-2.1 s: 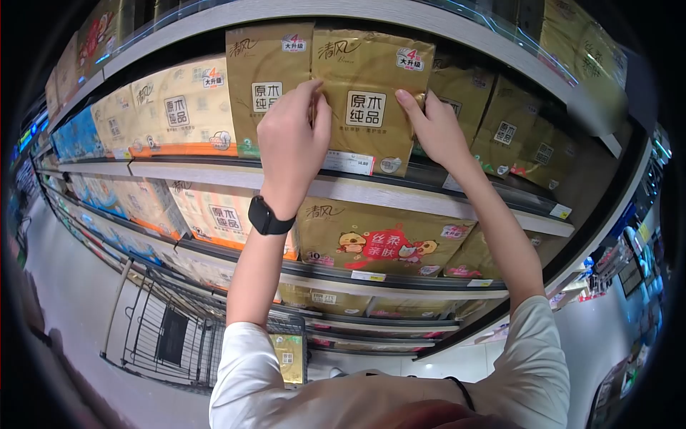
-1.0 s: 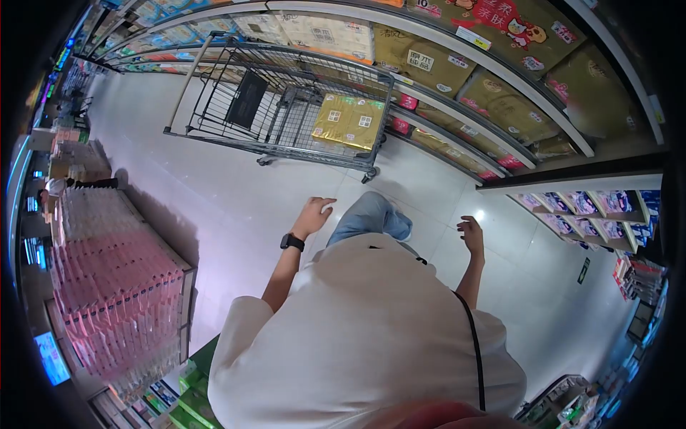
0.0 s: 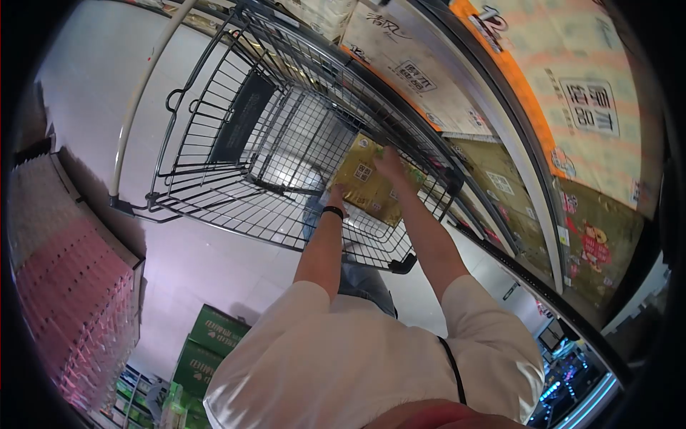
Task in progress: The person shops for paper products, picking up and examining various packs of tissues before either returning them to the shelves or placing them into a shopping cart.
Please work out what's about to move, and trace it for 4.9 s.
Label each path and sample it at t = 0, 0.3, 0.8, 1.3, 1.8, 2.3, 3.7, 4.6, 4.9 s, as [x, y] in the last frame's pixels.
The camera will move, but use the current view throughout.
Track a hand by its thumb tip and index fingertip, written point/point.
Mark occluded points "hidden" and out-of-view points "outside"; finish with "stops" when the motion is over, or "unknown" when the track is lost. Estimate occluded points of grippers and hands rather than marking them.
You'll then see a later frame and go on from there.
gold tissue pack: [361, 173] [362, 169] [398, 210] [521, 348] [586, 384] hidden hidden hidden hidden
left hand: [343, 181]/[341, 187] [336, 177]/[339, 178] [374, 241]/[343, 204] [515, 387]/[532, 368] [567, 403]/[590, 411] unknown
right hand: [374, 159]/[382, 147] [371, 163]/[385, 143] [441, 256]/[449, 226] [521, 357]/[523, 338] [568, 381]/[578, 376] unknown

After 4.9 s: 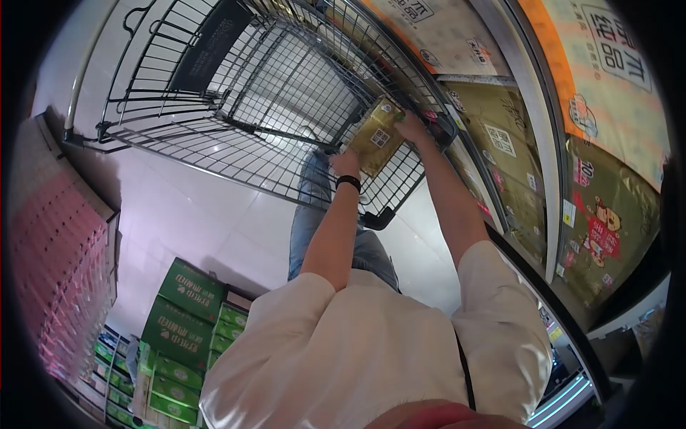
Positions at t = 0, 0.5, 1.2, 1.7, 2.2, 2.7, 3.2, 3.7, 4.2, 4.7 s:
gold tissue pack: [376, 137] [367, 112] [443, 355] [508, 346] [509, 366] [468, 342] [531, 363] [616, 373] [617, 378] [606, 386]
left hand: [350, 145]/[337, 155] [335, 128]/[323, 126] [382, 359]/[464, 277] [490, 352]/[509, 325] [515, 362]/[518, 343] [477, 344]/[470, 327] [526, 375]/[543, 361] [613, 365]/[619, 375] [618, 375]/[624, 370] unknown
right hand: [394, 123]/[405, 112] [406, 133]/[427, 106] [488, 314]/[577, 299] [483, 363]/[519, 340] [497, 380]/[509, 365] [465, 351]/[464, 338] [517, 365]/[525, 353] [609, 351]/[614, 351] [615, 367]/[622, 354] [607, 388]/[619, 379]

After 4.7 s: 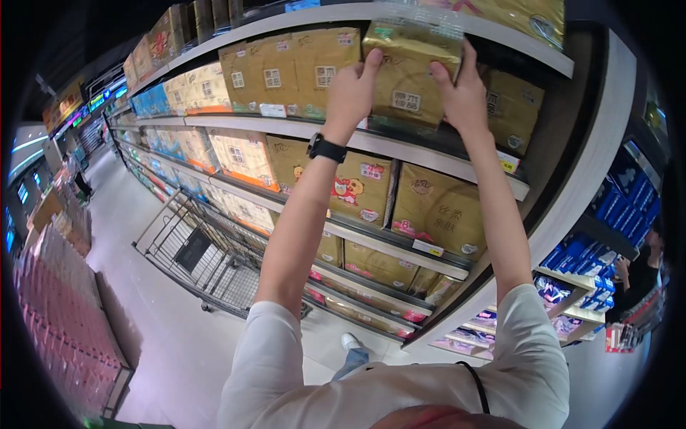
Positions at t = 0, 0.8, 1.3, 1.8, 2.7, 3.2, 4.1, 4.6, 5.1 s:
gold tissue pack: [411, 77] [398, 107] hidden hidden hidden hidden hidden hidden hidden
metal wire shopping cart: [209, 257] [209, 257] [209, 257] [209, 257] [178, 231] [183, 230] [173, 242] [178, 240] [182, 239]
left hand: [377, 55]/[371, 87] [362, 278]/[363, 274] outside [229, 390]/[231, 391] [200, 284]/[196, 284] [199, 284]/[191, 287] [197, 292]/[198, 293] [184, 283]/[190, 279] [185, 281]/[187, 275]
right hand: [434, 62]/[458, 48] [427, 96]/[441, 75] [411, 376]/[412, 378] [368, 367]/[368, 367] [253, 288]/[263, 288] [250, 285]/[258, 286] [168, 269]/[172, 261] [227, 298]/[234, 302] [227, 296]/[232, 303]

